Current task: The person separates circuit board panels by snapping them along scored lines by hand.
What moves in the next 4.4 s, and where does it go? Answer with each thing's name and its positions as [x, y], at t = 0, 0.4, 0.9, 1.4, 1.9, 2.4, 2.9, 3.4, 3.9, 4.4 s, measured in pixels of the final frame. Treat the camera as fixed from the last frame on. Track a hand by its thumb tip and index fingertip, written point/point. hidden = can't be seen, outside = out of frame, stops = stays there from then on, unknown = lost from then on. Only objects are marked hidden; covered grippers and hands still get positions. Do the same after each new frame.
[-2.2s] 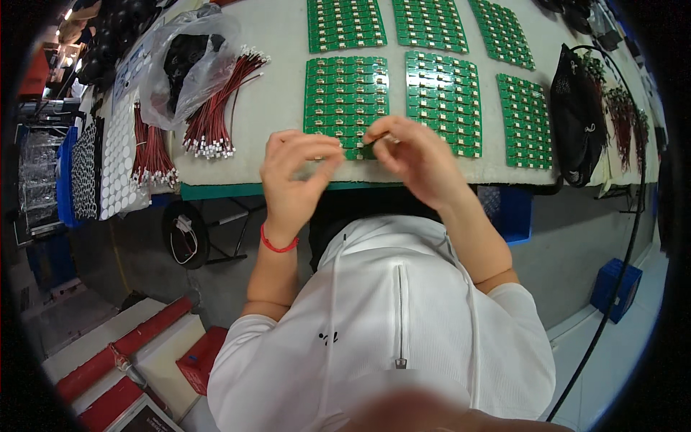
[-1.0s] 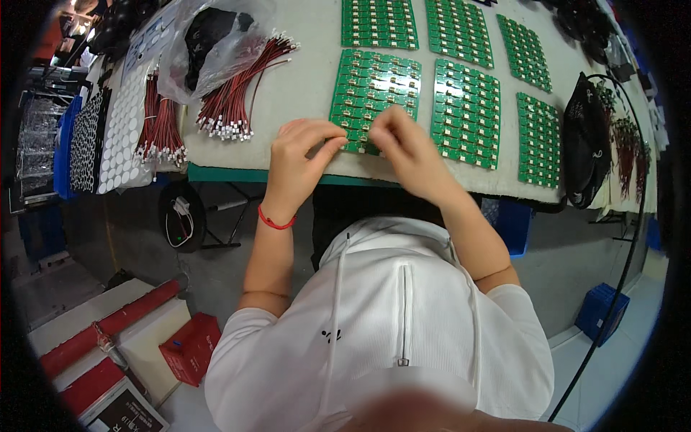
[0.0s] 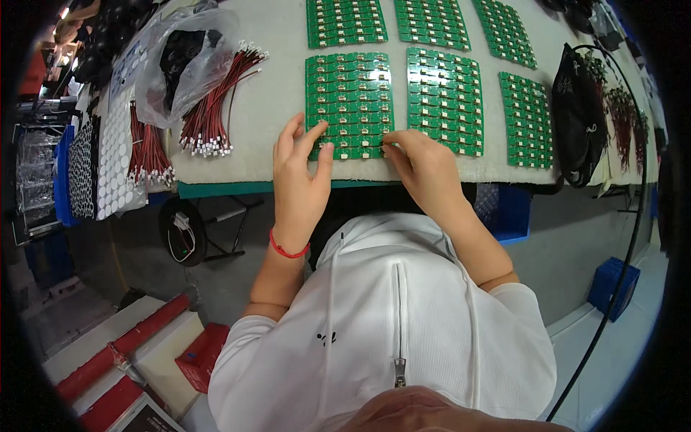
left hand: [326, 145]/[321, 124] [362, 149]/[361, 138] [351, 147]/[353, 140] [333, 172]/[326, 162] [323, 163]/[320, 156] [326, 157]/[322, 151] [368, 167]/[373, 153] [362, 163]/[361, 155] [366, 162]/[362, 159] [373, 167]/[371, 158]
right hand: [387, 150]/[390, 141] [390, 151]/[392, 147] [392, 146]/[394, 144] [388, 141]/[373, 153] [348, 166]/[355, 157] [353, 156]/[358, 149] [399, 123]/[380, 150] [381, 167]/[392, 159] [386, 168]/[396, 158] [407, 150]/[416, 149]

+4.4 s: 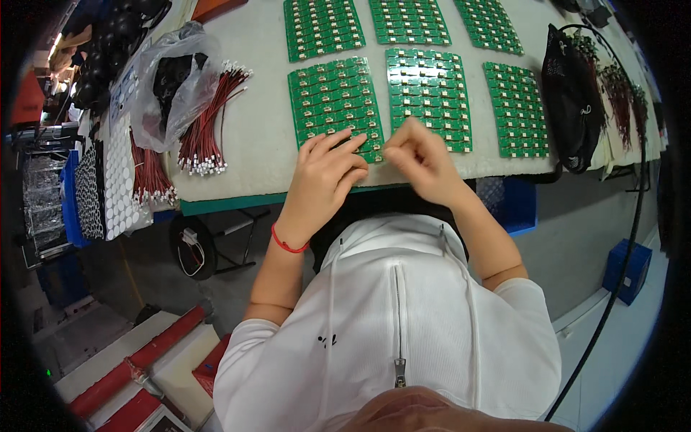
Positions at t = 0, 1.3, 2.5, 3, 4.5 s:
green circuit board panel: [430, 99] [430, 99] [428, 102] [423, 113] [430, 109]
left hand: [361, 173]/[358, 165] [407, 136]/[426, 131] [399, 54]/[395, 49] [392, 65]/[387, 60] [398, 71]/[395, 69]
right hand: [391, 153]/[401, 152] [533, 192]/[532, 191] [424, 55]/[424, 54] [417, 69]/[412, 63] [425, 76]/[424, 70]

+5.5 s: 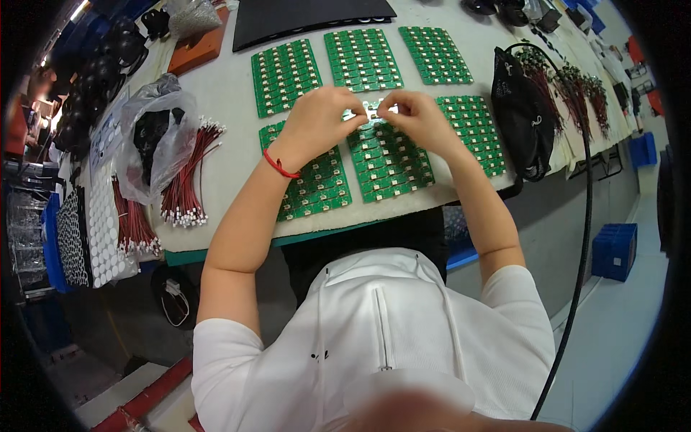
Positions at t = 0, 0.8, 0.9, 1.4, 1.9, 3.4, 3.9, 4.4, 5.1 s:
left hand: [365, 119]/[359, 113] [360, 122]/[356, 119] [371, 117]/[368, 113] [386, 96]/[385, 88] [383, 99]/[377, 100] [389, 112]/[384, 107] [384, 108]/[379, 106] [412, 108]/[410, 98] [386, 118]/[381, 116]
right hand: [384, 105]/[383, 109] [395, 103]/[393, 101] [400, 98]/[395, 101] [404, 81]/[404, 89] [402, 106]/[400, 98] [402, 109]/[403, 104] [399, 100]/[403, 93] [410, 93]/[408, 103] [403, 119]/[404, 112]

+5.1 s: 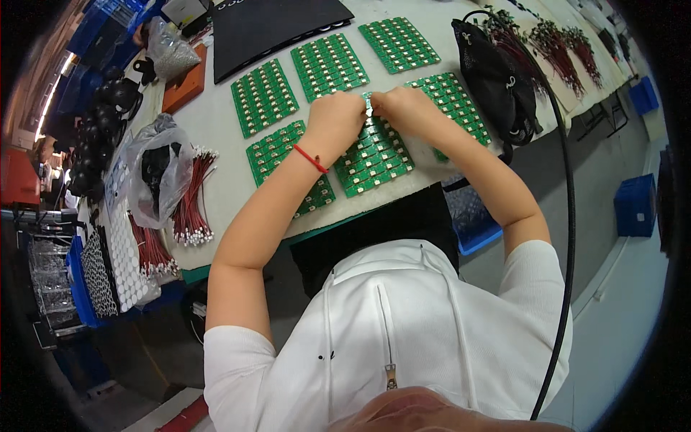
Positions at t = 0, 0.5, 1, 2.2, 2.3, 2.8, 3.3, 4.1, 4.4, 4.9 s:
left hand: [361, 115]/[357, 114] [362, 113]/[357, 115] [380, 96]/[375, 89] [413, 179]/[411, 168] [423, 199]/[424, 187] [302, 113]/[304, 103] [319, 119]/[322, 112] [337, 139]/[335, 136] [335, 126]/[333, 119] [345, 139]/[339, 133]
right hand: [378, 112]/[378, 106] [386, 81]/[388, 85] [387, 76]/[379, 97] [401, 148]/[392, 157] [413, 165]/[406, 176] [521, 162]/[515, 169] [483, 182]/[483, 187] [358, 129]/[356, 124] [368, 104]/[365, 105] [352, 106]/[357, 117]

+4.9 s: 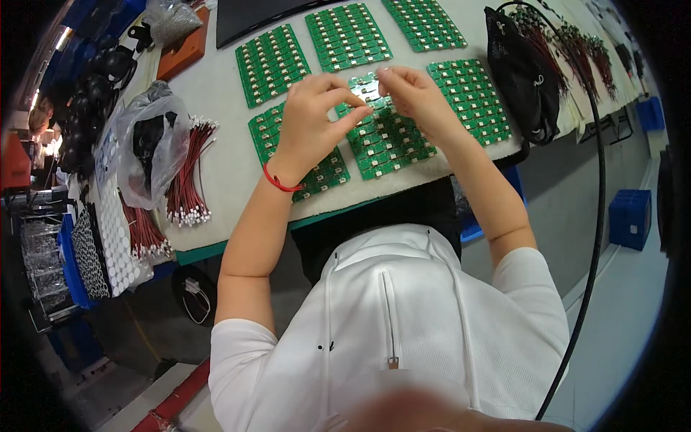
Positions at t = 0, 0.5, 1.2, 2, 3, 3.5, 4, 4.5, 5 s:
left hand: [364, 116]/[358, 110] [360, 124]/[353, 125] [404, 108]/[396, 100] [395, 110]/[385, 106] [397, 121]/[390, 117] [399, 120]/[392, 118] [384, 130]/[382, 125] [360, 133]/[356, 127] [382, 137]/[382, 130]
right hand: [375, 82]/[378, 94] [377, 117]/[378, 110] [402, 82]/[392, 103] [415, 114]/[412, 103] [412, 118]/[412, 112] [424, 110]/[421, 109] [411, 115]/[401, 128] [380, 130]/[381, 125] [404, 98]/[395, 110]

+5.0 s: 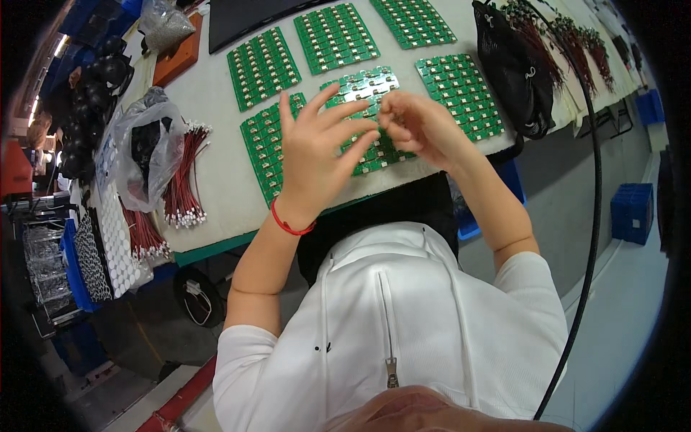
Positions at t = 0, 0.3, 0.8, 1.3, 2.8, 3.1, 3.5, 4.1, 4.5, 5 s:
left hand: [369, 135]/[368, 128] [363, 138]/[358, 130] [353, 141]/[350, 137] [386, 142]/[385, 133] [405, 132]/[407, 126] [392, 138]/[388, 136] [412, 137]/[409, 131] [353, 129]/[354, 118] [354, 149]/[348, 144] [357, 142]/[351, 137]
right hand: [391, 95]/[382, 108] [381, 110]/[381, 120] [374, 136]/[375, 128] [389, 106]/[383, 129] [431, 100]/[422, 118] [409, 137]/[411, 129] [431, 115]/[426, 119] [419, 98]/[417, 114] [373, 145]/[376, 139] [389, 113]/[386, 117]

